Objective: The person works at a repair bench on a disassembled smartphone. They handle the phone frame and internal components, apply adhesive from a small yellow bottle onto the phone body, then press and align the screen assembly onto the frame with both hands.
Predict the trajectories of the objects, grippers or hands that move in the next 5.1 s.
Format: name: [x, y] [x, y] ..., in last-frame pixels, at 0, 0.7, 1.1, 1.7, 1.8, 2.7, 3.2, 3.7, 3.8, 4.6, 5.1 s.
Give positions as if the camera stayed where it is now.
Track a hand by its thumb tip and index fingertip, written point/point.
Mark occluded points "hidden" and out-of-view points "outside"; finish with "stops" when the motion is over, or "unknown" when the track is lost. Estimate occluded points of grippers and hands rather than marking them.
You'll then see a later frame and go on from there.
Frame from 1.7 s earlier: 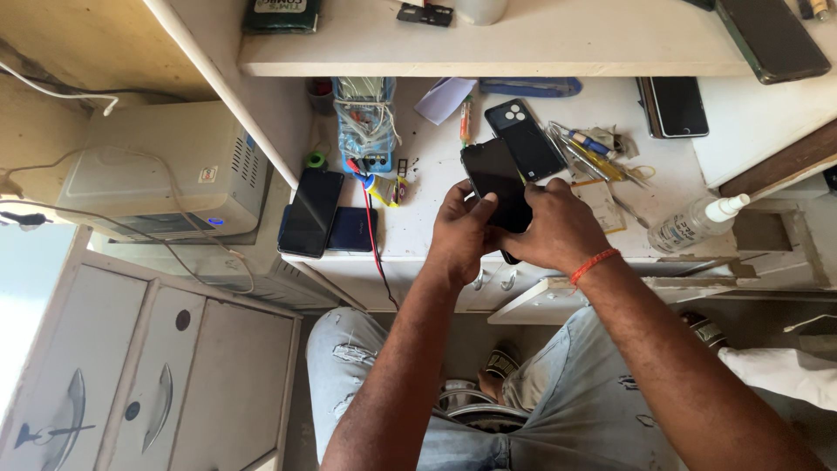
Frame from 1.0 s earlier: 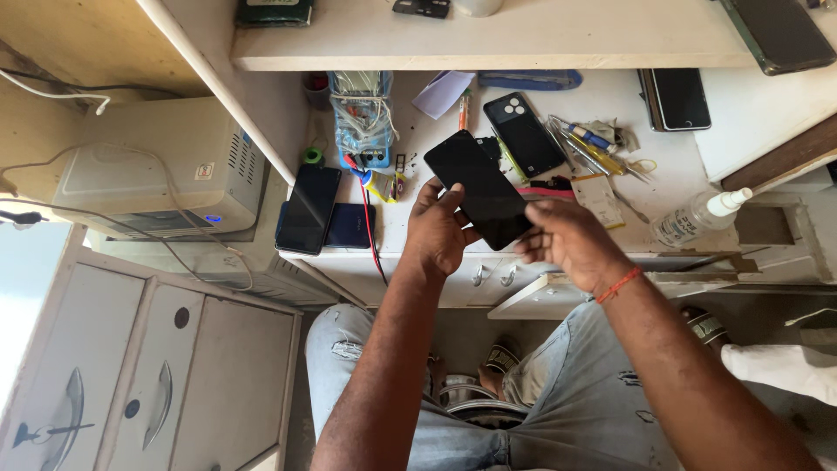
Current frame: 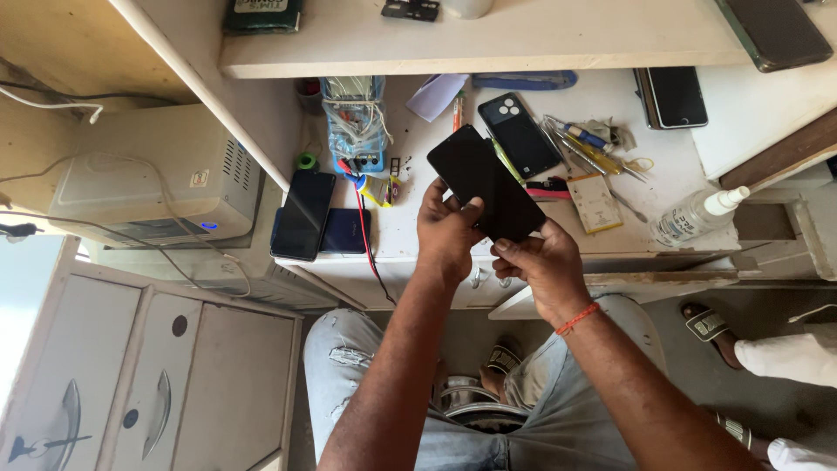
black disassembled smartphone body: [485, 187] [501, 207] [504, 211] [503, 215] [506, 217] [492, 242] [491, 226] [489, 224] [484, 224] [485, 223] [478, 219]
left hand: [479, 202]/[459, 174] [454, 179]/[455, 169] [448, 189]/[450, 178] [448, 211]/[439, 183] [448, 214]/[445, 190] [446, 258]/[450, 245] [447, 245]/[447, 237] [454, 239]/[451, 206] [455, 241]/[448, 205] [451, 238]/[446, 201] [452, 235]/[446, 198]
right hand: [501, 243]/[510, 227] [523, 260]/[537, 239] [544, 232]/[547, 219] [539, 229]/[548, 221] [543, 230]/[552, 222] [541, 263]/[525, 247] [522, 264]/[520, 239] [511, 263]/[519, 236] [509, 269]/[517, 236] [496, 285]/[497, 230] [474, 274]/[467, 219]

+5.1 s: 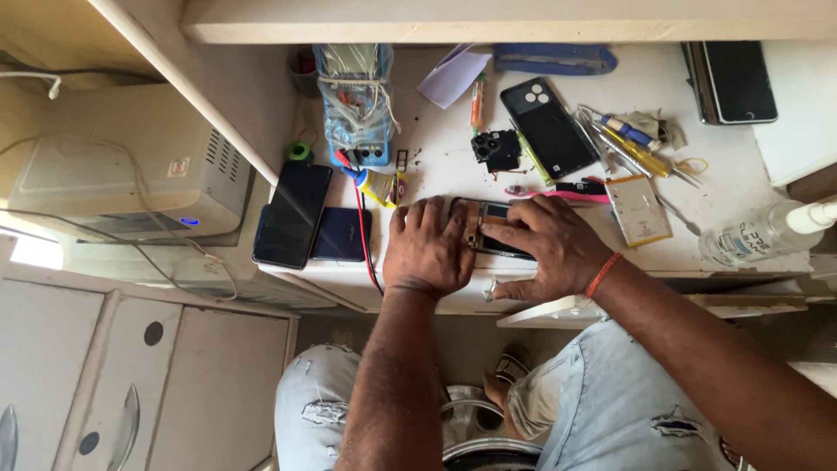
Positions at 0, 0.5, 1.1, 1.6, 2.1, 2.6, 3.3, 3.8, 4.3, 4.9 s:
black disassembled smartphone body: [501, 228] [496, 225] [475, 227] [489, 226] [509, 231] stops
white phone battery with yellow edges: [638, 211] [638, 211] [638, 211] [638, 211] [638, 211] [639, 207] [633, 205] [525, 230] [516, 233] [513, 228]
right hand: [494, 298]/[487, 227] [493, 301]/[485, 229] [486, 308]/[503, 252] [465, 251]/[488, 228] [559, 211]/[549, 199] [638, 218]/[656, 197] [635, 211]/[646, 191] [545, 252]/[520, 231] [529, 270]/[504, 244] [525, 267]/[509, 243]

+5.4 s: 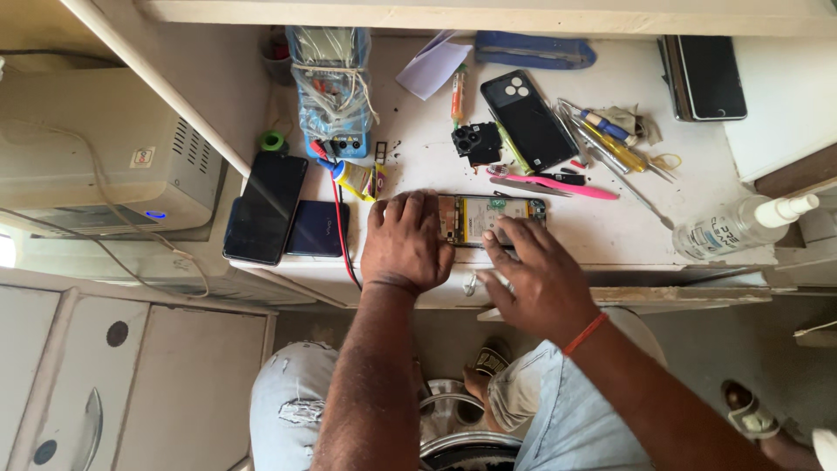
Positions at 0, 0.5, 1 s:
black disassembled smartphone body: [488, 221] [487, 221] [465, 221]
white phone battery with yellow edges: [494, 220] [493, 219] [471, 222]
right hand: [483, 276]/[489, 237] [468, 271]/[487, 238] [467, 237]/[462, 207]

